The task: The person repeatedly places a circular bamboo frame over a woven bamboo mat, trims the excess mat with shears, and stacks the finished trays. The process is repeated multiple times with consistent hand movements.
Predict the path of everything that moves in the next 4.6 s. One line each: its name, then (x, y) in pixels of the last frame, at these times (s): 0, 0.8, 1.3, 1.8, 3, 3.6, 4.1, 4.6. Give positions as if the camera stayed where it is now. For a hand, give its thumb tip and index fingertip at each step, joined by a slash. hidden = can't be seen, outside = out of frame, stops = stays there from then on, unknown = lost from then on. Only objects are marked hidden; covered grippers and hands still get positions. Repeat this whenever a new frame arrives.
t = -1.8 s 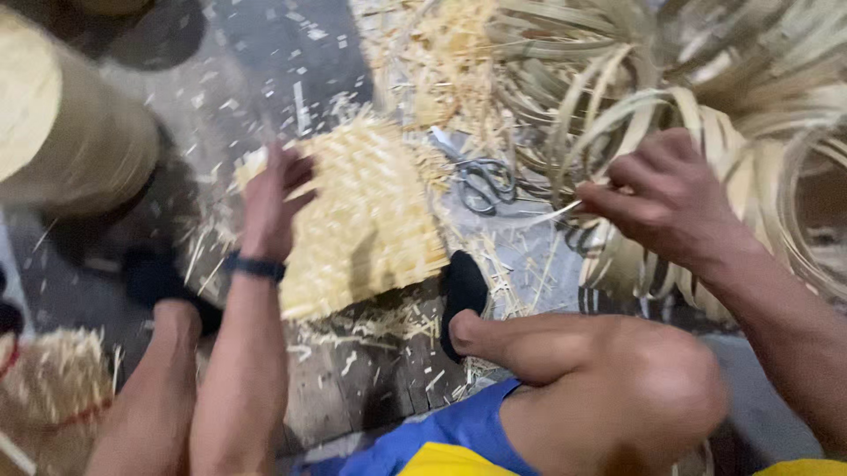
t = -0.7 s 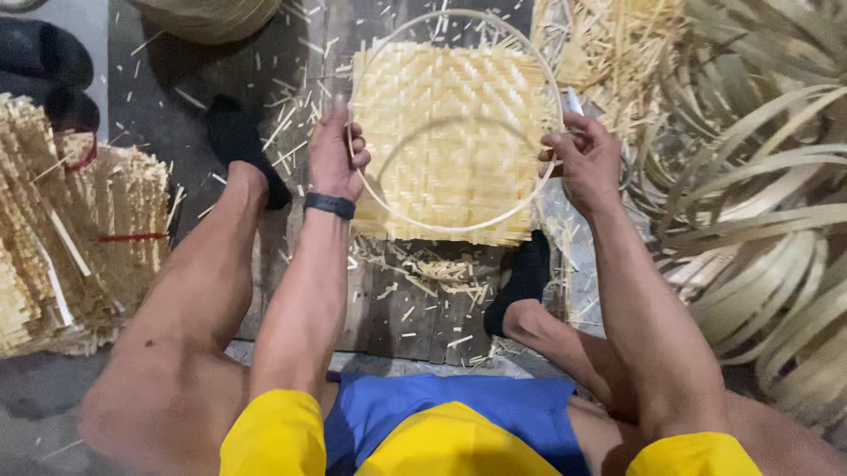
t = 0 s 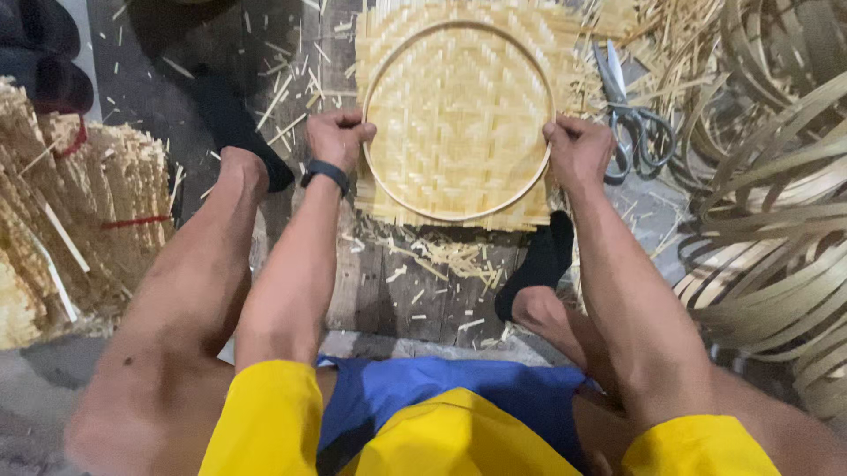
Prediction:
thin bamboo hoop: (458, 122) (452, 123) (425, 69) (444, 37) (488, 76) (521, 103) (485, 190) (473, 214)
woven bamboo mat: (461, 116) (461, 116) (463, 110) (468, 93) (471, 117) (476, 139) (471, 163) (464, 189)
left hand: (370, 130)/(362, 117) (376, 138)/(371, 130) (459, 30)/outside (460, 13)/(458, 4) (467, 30)/(450, 47) (385, 80)/(378, 114) (374, 95)/(356, 102) (344, 129)/(358, 135)
right hand: (551, 128)/(558, 121) (555, 132)/(557, 129) (445, 210)/(428, 153) (416, 205)/(425, 151) (543, 44)/(534, 78) (411, 48)/(456, 70) (537, 111)/(558, 96) (551, 175)/(555, 183)

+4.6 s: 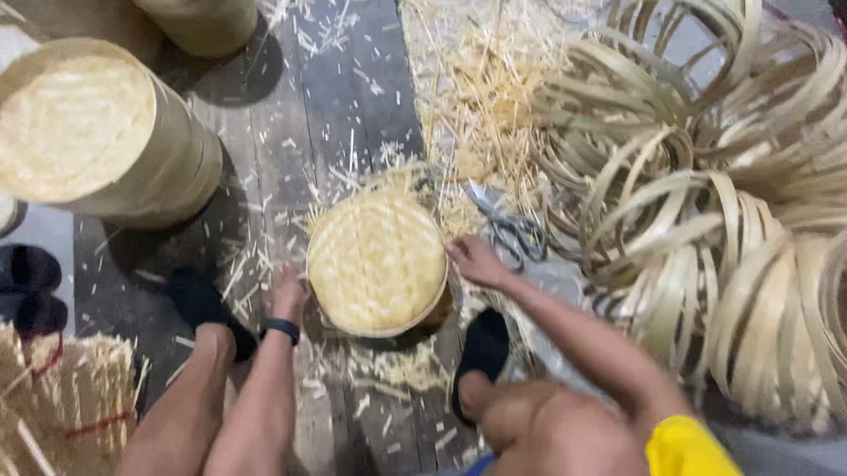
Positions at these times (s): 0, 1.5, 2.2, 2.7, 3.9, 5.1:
thin bamboo hoop: (377, 264) (396, 195) (396, 195) (396, 195) (394, 205) (400, 214)
woven bamboo mat: (377, 262) (399, 188) (399, 188) (399, 188) (392, 198) (402, 205)
round wooden mold: (413, 321) (401, 269) (379, 257) (381, 257) (381, 266) (385, 272)
large metal shears: (504, 227) (504, 227) (493, 250) (453, 242) (440, 228) (457, 239)
left hand: (288, 262)/(301, 265) (385, 270)/(345, 242) (422, 274)/(399, 228) (420, 278)/(403, 229) (438, 270)/(390, 248) (405, 331)/(409, 276)
right hand: (447, 246)/(456, 253) (414, 249)/(413, 218) (498, 276)/(500, 272) (459, 253)/(473, 236) (452, 238)/(463, 218) (468, 243)/(473, 231)

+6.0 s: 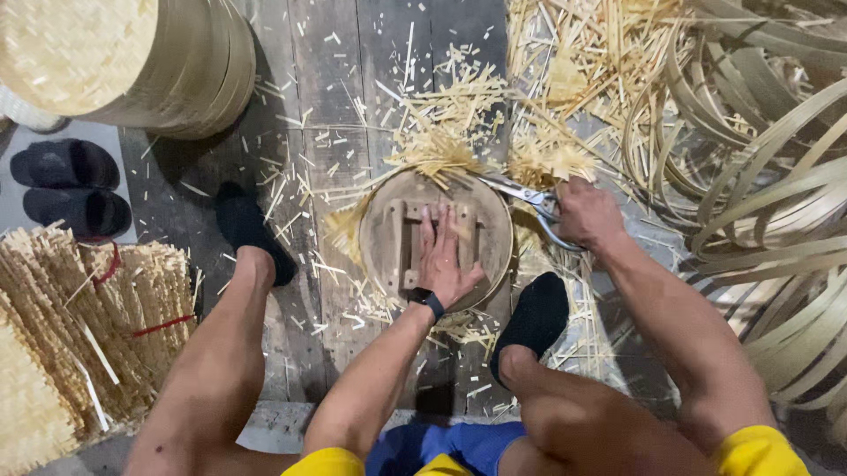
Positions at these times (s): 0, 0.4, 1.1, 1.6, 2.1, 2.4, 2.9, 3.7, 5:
large metal shears: (532, 202) (517, 198) (513, 202) (499, 194) (500, 199) (540, 214) (526, 207) (519, 205) (602, 174)
left hand: (476, 267)/(447, 210) (472, 272)/(450, 209) (453, 298)/(468, 233) (481, 250)/(430, 219) (480, 269)/(446, 224) (469, 291)/(453, 234) (448, 303)/(455, 245) (427, 312)/(461, 256) (473, 192)/(468, 179)
right hand: (547, 216)/(559, 195) (535, 207)/(545, 198) (524, 207)/(542, 187) (521, 207)/(537, 181) (529, 193)/(535, 176) (545, 206)/(553, 191) (546, 207)/(551, 191) (525, 200)/(536, 186) (509, 242)/(515, 243)

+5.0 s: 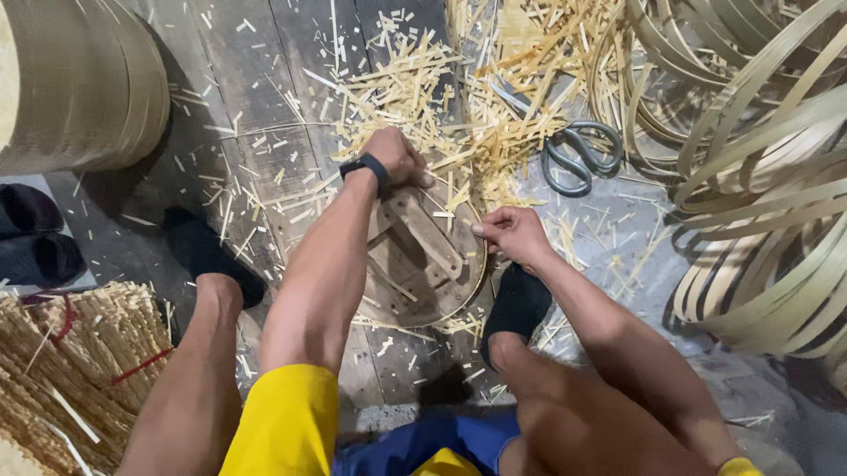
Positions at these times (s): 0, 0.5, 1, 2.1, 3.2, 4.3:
thin bamboo hoop: (408, 246) (406, 248) (399, 249) (403, 202) (289, 187) (371, 183)
woven bamboo mat: hidden hidden hidden hidden (293, 187) (372, 183)
round wooden mold: (408, 247) (408, 247) (408, 247) (407, 197) (499, 241) hidden
left hand: (426, 183)/(420, 169) (395, 172)/(383, 168) (334, 219)/(328, 221) (416, 281)/(414, 284) (201, 201)/(238, 205) (437, 266)/(443, 228)
right hand: (475, 229)/(482, 227) (475, 238)/(486, 235) (475, 245)/(485, 242) (482, 222)/(490, 222) (554, 204)/(503, 200) (496, 242)/(489, 246)

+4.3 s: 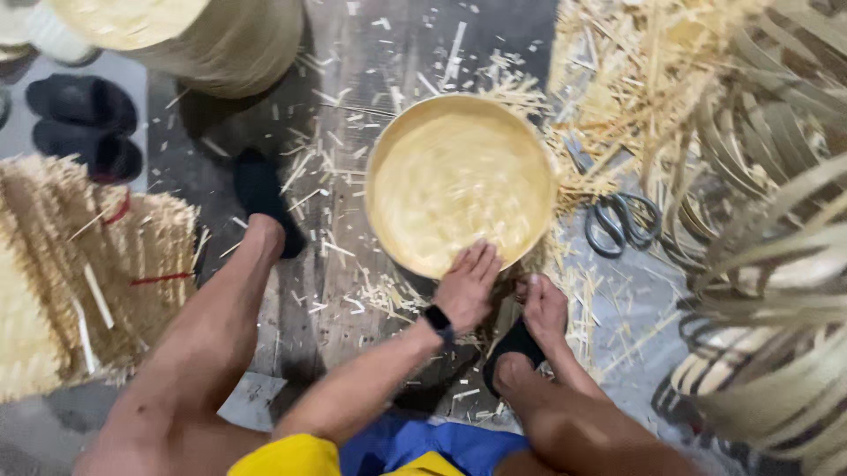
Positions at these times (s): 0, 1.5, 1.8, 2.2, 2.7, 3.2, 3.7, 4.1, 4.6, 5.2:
thin bamboo hoop: (461, 186) (133, 23) stops
woven bamboo mat: (461, 186) (133, 25) stops
woven bamboo mat: (20, 311) (20, 311) outside outside (26, 170) (450, 204) (451, 201) (477, 201) (444, 194) (459, 215)
left hand: (480, 281)/(498, 248) (108, 208)/(11, 209) (68, 281)/(58, 288) (98, 282)/(93, 273) (106, 255)/(91, 230) (404, 246)/(392, 231) (378, 205)/(368, 204) (440, 270)/(441, 263) (378, 209)/(369, 200) (376, 203)/(342, 186)
right hand: (534, 278)/(524, 282) (537, 275)/(527, 278) (535, 273)/(526, 278) (535, 273)/(527, 278) (541, 263)/(527, 268) (524, 236)/(530, 232) (494, 242)/(520, 213) (446, 254)/(452, 214) (445, 256)/(450, 215) outside

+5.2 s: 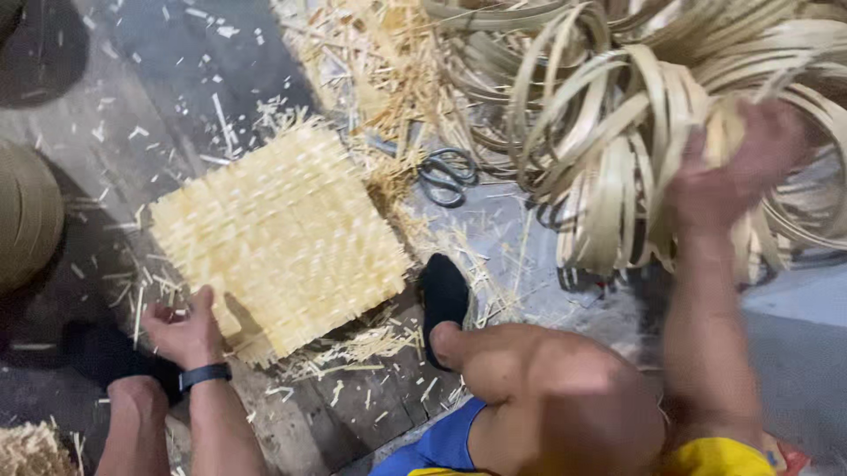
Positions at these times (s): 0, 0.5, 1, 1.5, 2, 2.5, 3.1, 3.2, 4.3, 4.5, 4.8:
thin bamboo hoop: hidden hidden outside (330, 219) (300, 241) (318, 250) (319, 220) (304, 218) (272, 232) (290, 248) (274, 250)
left hand: (207, 292)/(160, 301) (179, 289)/(132, 296) (184, 283)/(140, 282) (153, 246)/(195, 244) (128, 283)/(156, 285) (150, 271)/(172, 315) (177, 284)/(208, 314) (162, 287)/(198, 313) (135, 300)/(174, 305) (148, 292)/(175, 311) (130, 302)/(159, 319)
right hand: (685, 140)/(734, 109) (753, 206)/(777, 184) (822, 197)/(831, 186) (464, 227)/(435, 174) (394, 178)/(370, 138) (426, 139)/(405, 143) (446, 141)/(432, 183) (442, 144)/(424, 182) (390, 167)/(371, 170) (372, 166)/(355, 138) (358, 170)/(339, 154)

